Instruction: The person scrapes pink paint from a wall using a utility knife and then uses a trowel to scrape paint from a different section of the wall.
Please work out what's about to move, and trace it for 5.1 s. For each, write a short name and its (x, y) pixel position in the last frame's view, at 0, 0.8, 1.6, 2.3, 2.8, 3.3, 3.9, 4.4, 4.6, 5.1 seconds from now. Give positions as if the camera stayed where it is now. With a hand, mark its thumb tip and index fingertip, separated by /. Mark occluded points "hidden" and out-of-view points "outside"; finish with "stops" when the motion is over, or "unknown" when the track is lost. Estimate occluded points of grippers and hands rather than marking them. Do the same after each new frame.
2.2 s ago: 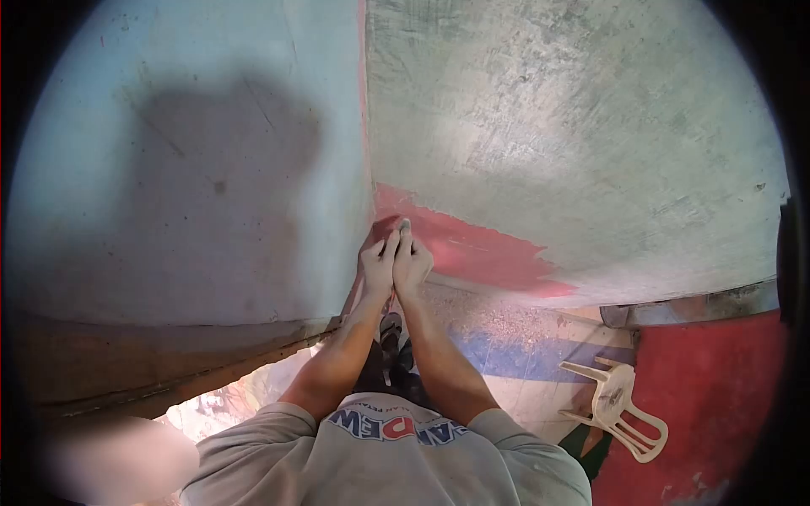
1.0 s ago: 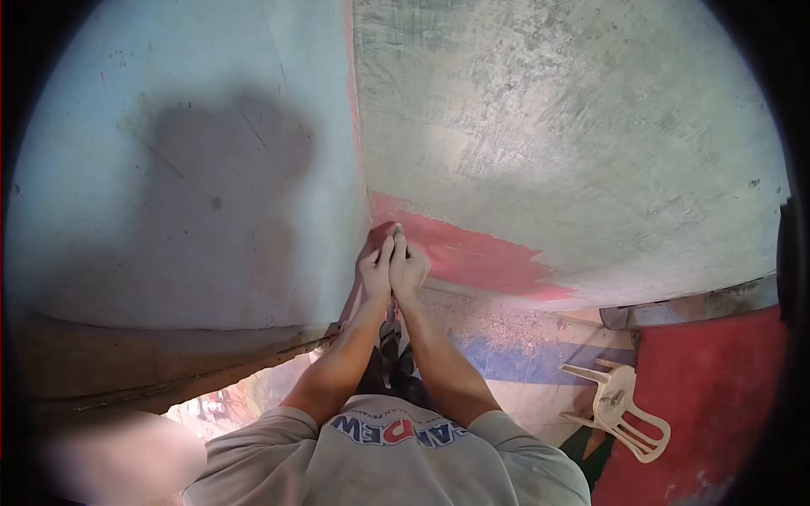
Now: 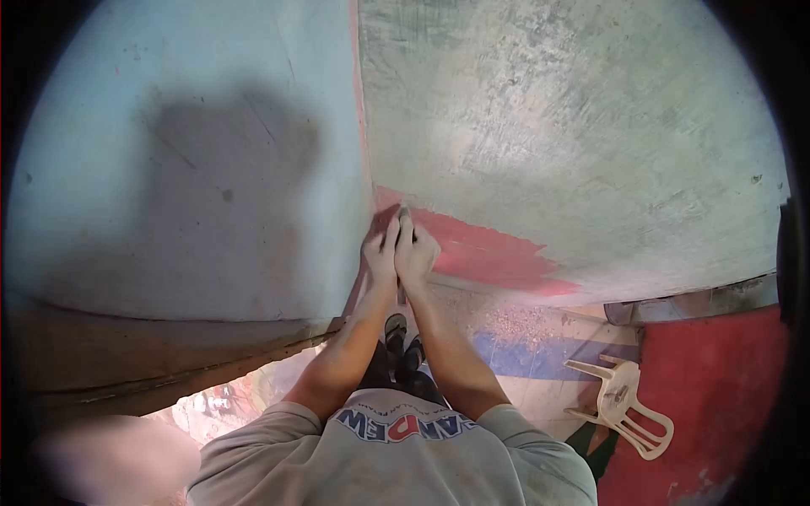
right hand: (407, 218)/(405, 233) (403, 223)/(401, 241) (409, 222)/(406, 242) (407, 229)/(405, 247) (412, 205)/(408, 221) (412, 212)/(407, 230) (411, 207)/(407, 225) (411, 207)/(408, 224) (413, 229)/(411, 246) (420, 201)/(414, 220)

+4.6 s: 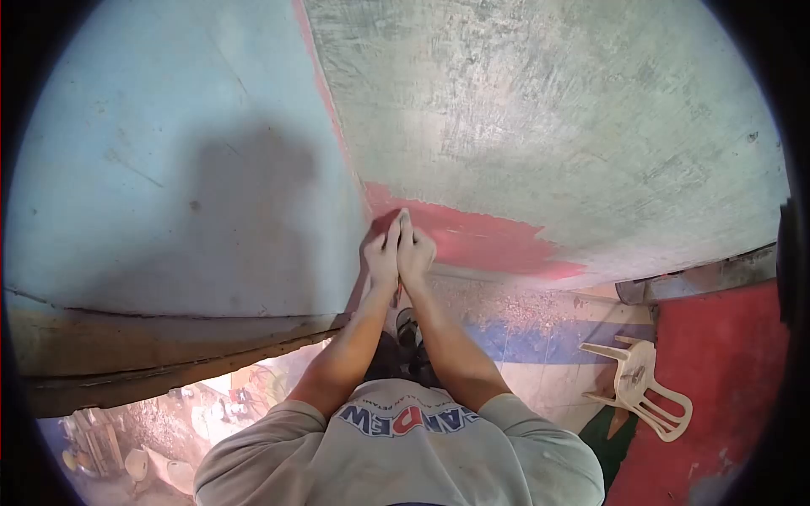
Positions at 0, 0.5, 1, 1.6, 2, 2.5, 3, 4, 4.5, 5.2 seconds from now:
metal paint scraper with red and black handle: (401, 242) (400, 220) (400, 236) (398, 228) (397, 221) (415, 224) (410, 250) (412, 253) (470, 259) (466, 262)
left hand: (394, 221)/(397, 236) (393, 205)/(399, 218) (394, 214)/(396, 233) (393, 209)/(399, 222) (394, 203)/(397, 213) (409, 201)/(407, 226) (404, 231)/(407, 248) (392, 234)/(411, 234) (466, 242)/(434, 224) (448, 251)/(430, 224)
right hand: (406, 221)/(405, 238) (406, 192)/(404, 212) (405, 213)/(405, 231) (406, 206)/(405, 227) (406, 195)/(404, 213) (423, 198)/(422, 221) (417, 227)/(415, 247) (409, 275)/(416, 235) (485, 269)/(472, 260) (479, 273)/(469, 266)

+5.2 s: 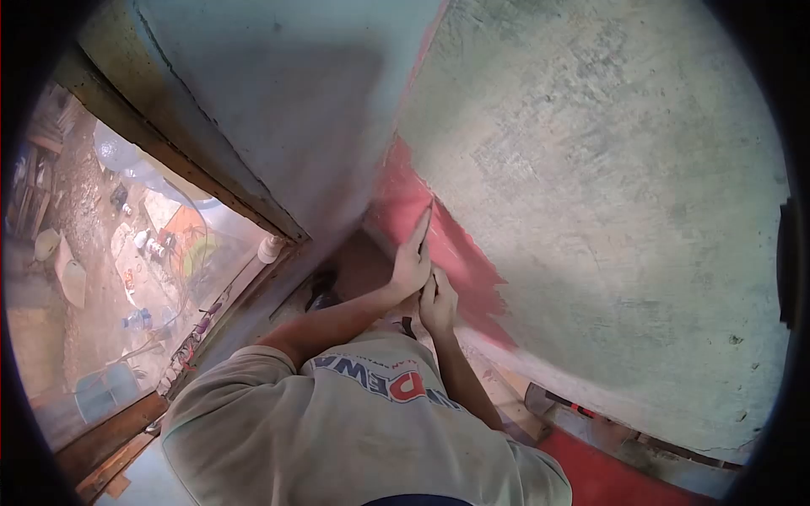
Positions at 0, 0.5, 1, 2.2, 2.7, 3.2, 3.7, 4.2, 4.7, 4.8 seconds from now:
metal paint scraper with red and black handle: (427, 259) (419, 246) (416, 230) (427, 232) (427, 228) (415, 216) (403, 207) (405, 216) (410, 221) (424, 239)
left hand: (420, 239)/(423, 208) (410, 236)/(418, 201) (403, 218)/(404, 180) (418, 215)/(409, 178) (420, 204)/(407, 178) (404, 188)/(394, 163) (393, 181)/(387, 158) (397, 183)/(388, 156) (400, 190)/(394, 162) (413, 205)/(407, 176)
right hand: (430, 275)/(426, 264) (419, 256)/(414, 242) (421, 248)/(417, 232) (435, 246)/(429, 234) (436, 242)/(431, 232) (421, 226)/(417, 214) (409, 222)/(407, 212) (409, 224)/(405, 239) (413, 232)/(407, 247) (427, 247)/(420, 261)

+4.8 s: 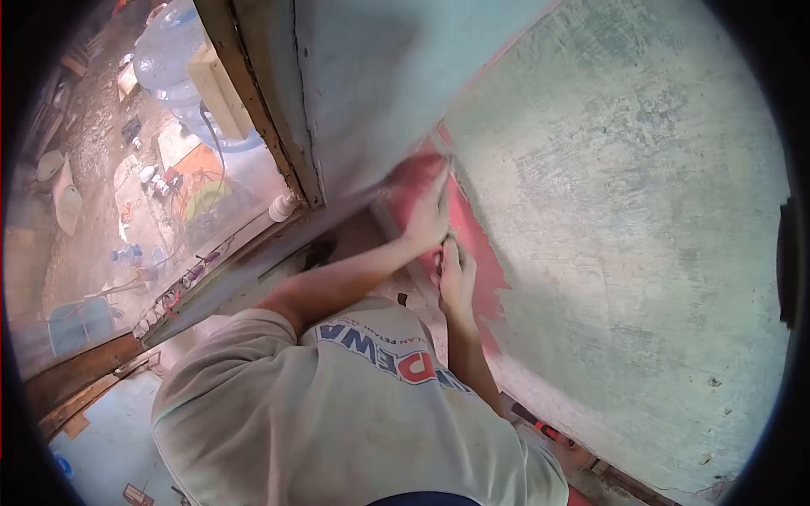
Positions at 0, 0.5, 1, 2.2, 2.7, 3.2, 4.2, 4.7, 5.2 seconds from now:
metal paint scraper with red and black handle: (448, 229) (448, 224) (436, 206) (430, 202) (451, 220) (447, 217) (447, 218) (444, 205) (456, 225)
left hand: (443, 194)/(444, 165) (437, 186)/(440, 153) (427, 178)/(429, 144) (425, 180)/(426, 146) (438, 193)/(443, 152) (433, 187)/(439, 150) (437, 193)/(439, 153) (435, 185)/(437, 146) (443, 195)/(448, 151)
right hand: (450, 237)/(440, 249) (450, 233)/(439, 246) (441, 215)/(434, 229) (434, 210)/(426, 221) (455, 229)/(444, 244) (451, 225)/(443, 241) (452, 227)/(443, 242) (450, 214)/(440, 228) (459, 231)/(448, 244)

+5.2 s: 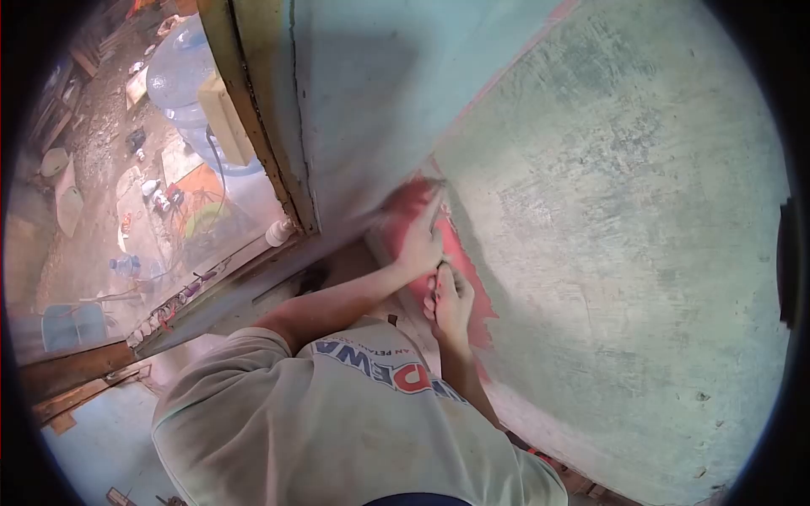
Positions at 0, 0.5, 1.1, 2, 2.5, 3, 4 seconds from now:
metal paint scraper with red and black handle: (443, 256) (433, 237) (436, 236) (437, 241) (436, 243) (434, 239) (435, 250)
left hand: (431, 226)/(437, 185) (425, 215)/(429, 175) (430, 213)/(432, 171) (428, 212)/(430, 174) (428, 214)/(430, 174) (424, 206)/(427, 167) (427, 226)/(430, 184)
right hand: (445, 261)/(434, 273) (437, 249)/(429, 260) (441, 243)/(428, 252) (442, 246)/(431, 258) (441, 252)/(432, 261) (440, 245)/(435, 262) (442, 256)/(432, 265)

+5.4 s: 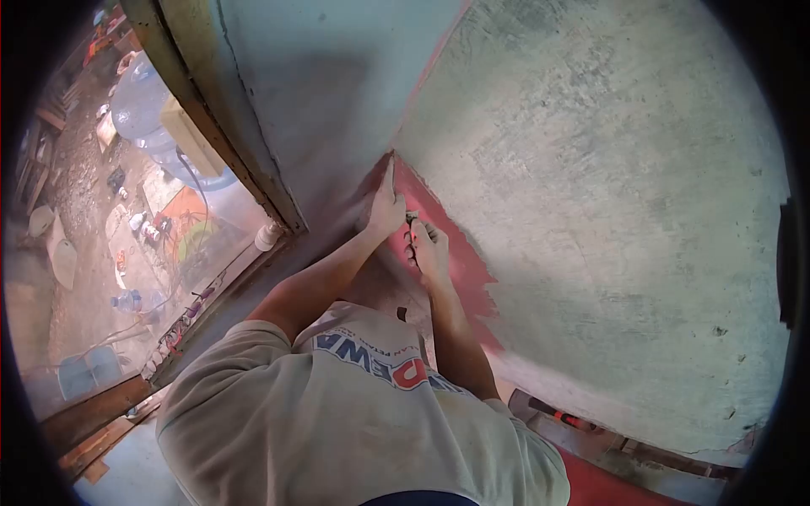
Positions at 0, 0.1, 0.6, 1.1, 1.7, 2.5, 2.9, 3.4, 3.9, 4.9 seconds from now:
metal paint scraper with red and black handle: (406, 213) (421, 229) (441, 268) (456, 287) (430, 248) (422, 245) (418, 235) (402, 212) (409, 219) (438, 255)
left hand: (396, 199)/(391, 162) (411, 214)/(404, 175) (430, 253)/(430, 215) (439, 264)/(442, 225) (418, 233)/(419, 196) (411, 223)/(409, 185) (406, 213)/(405, 179) (390, 191)/(387, 158) (393, 195)/(391, 161) (425, 233)/(420, 195)
right hand: (418, 227)/(410, 232) (430, 241)/(422, 247) (452, 280)/(444, 293) (458, 295)/(448, 302) (435, 261)/(426, 270) (426, 250)/(419, 260) (423, 242)/(418, 258) (410, 220)/(407, 236) (416, 230)/(411, 243) (444, 258)/(437, 271)

